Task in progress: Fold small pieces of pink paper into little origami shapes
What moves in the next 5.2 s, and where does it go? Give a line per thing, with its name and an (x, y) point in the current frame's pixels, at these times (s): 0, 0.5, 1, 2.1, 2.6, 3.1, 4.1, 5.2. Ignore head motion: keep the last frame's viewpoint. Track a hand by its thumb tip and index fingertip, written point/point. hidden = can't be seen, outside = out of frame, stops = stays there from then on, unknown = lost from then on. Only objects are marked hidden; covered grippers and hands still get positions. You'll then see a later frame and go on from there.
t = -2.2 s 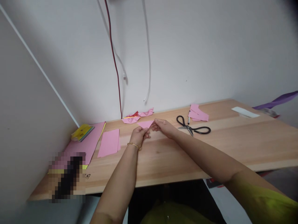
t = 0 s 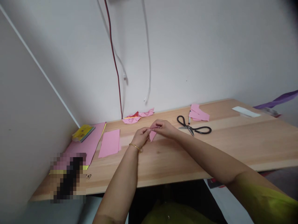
left hand: (152, 130)/(153, 132) (147, 128)/(147, 127) (147, 127)/(147, 129) (146, 127)/(145, 131) (145, 126)/(144, 131) (145, 126)/(144, 131) (151, 130)/(152, 132) (152, 129)/(152, 132)

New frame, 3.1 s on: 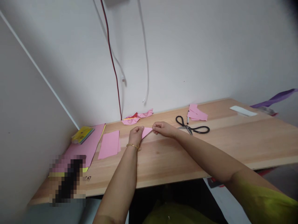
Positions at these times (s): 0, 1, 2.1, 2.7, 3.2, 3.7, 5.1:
small folded pink paper triangle: (146, 132) (151, 133) (152, 133) (153, 128) (150, 129) (148, 133) (147, 127)
left hand: (144, 127)/(143, 132) (150, 131)/(152, 133) (151, 130)/(151, 133) (149, 131)/(148, 134) (148, 132)/(146, 134) (146, 129)/(146, 132) (150, 132)/(149, 130)

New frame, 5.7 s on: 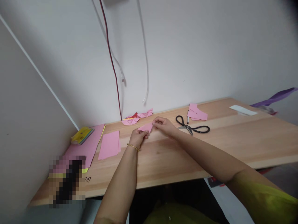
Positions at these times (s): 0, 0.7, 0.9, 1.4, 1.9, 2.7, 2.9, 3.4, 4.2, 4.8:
right hand: (153, 124)/(154, 124) (154, 126)/(152, 127) (153, 128)/(150, 128) (152, 128)/(150, 129) (155, 124)/(154, 125) (154, 123)/(155, 124) (154, 125)/(153, 122) (152, 130)/(152, 130) (150, 131)/(150, 131) (150, 130)/(151, 132)

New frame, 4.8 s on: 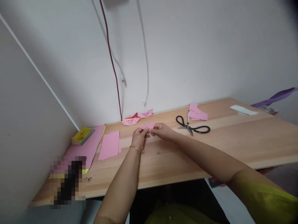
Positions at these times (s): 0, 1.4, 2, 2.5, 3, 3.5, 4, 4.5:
small folded pink paper triangle: (149, 126) (147, 127) (149, 133) (149, 124) (142, 128) (142, 128) (143, 128) (144, 129)
right hand: (150, 130)/(151, 133) (153, 125)/(152, 124) (152, 134)/(153, 134) (150, 129)/(148, 129) (152, 128)/(147, 124) (150, 132)/(147, 131) (149, 129)/(151, 130) (149, 128)/(151, 130)

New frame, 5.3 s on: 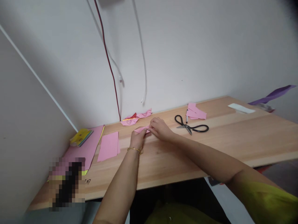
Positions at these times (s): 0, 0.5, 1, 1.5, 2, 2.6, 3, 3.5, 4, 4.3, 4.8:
left hand: (147, 128)/(149, 127) (148, 129)/(149, 129) (150, 132)/(151, 134) (150, 132)/(151, 134) (152, 133)/(150, 131) (153, 135)/(148, 128) (151, 131)/(148, 132) (148, 128)/(148, 132) (150, 131)/(149, 131) stops
right hand: (148, 129)/(151, 130) (151, 127)/(149, 128) (151, 130)/(152, 132) (151, 130)/(153, 134) (151, 129)/(152, 131) (150, 128)/(151, 130) (151, 127)/(152, 128) (151, 126)/(153, 128) (151, 128)/(152, 129) (150, 130)/(152, 132) (153, 135)/(155, 136)

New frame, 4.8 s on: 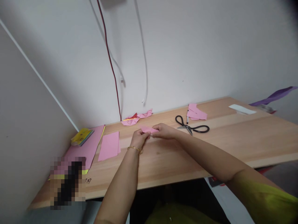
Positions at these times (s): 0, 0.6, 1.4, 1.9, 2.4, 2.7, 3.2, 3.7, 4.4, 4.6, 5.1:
left hand: (151, 133)/(150, 133) (149, 130)/(148, 132) (148, 129)/(148, 134) (152, 132)/(148, 136) (146, 131)/(147, 132) (149, 132)/(150, 132) (150, 132)/(151, 134) (146, 132)/(148, 133) (146, 133)/(146, 135) (140, 131)/(140, 133) (149, 132)/(150, 134)
right hand: (153, 136)/(156, 136) (155, 136)/(154, 136) (152, 129)/(153, 132) (152, 128)/(154, 130) (154, 123)/(152, 120) (152, 131)/(150, 130) (153, 132)/(153, 132) (156, 127)/(154, 125) (153, 131)/(152, 132) (158, 125)/(157, 126) (155, 130)/(153, 130)

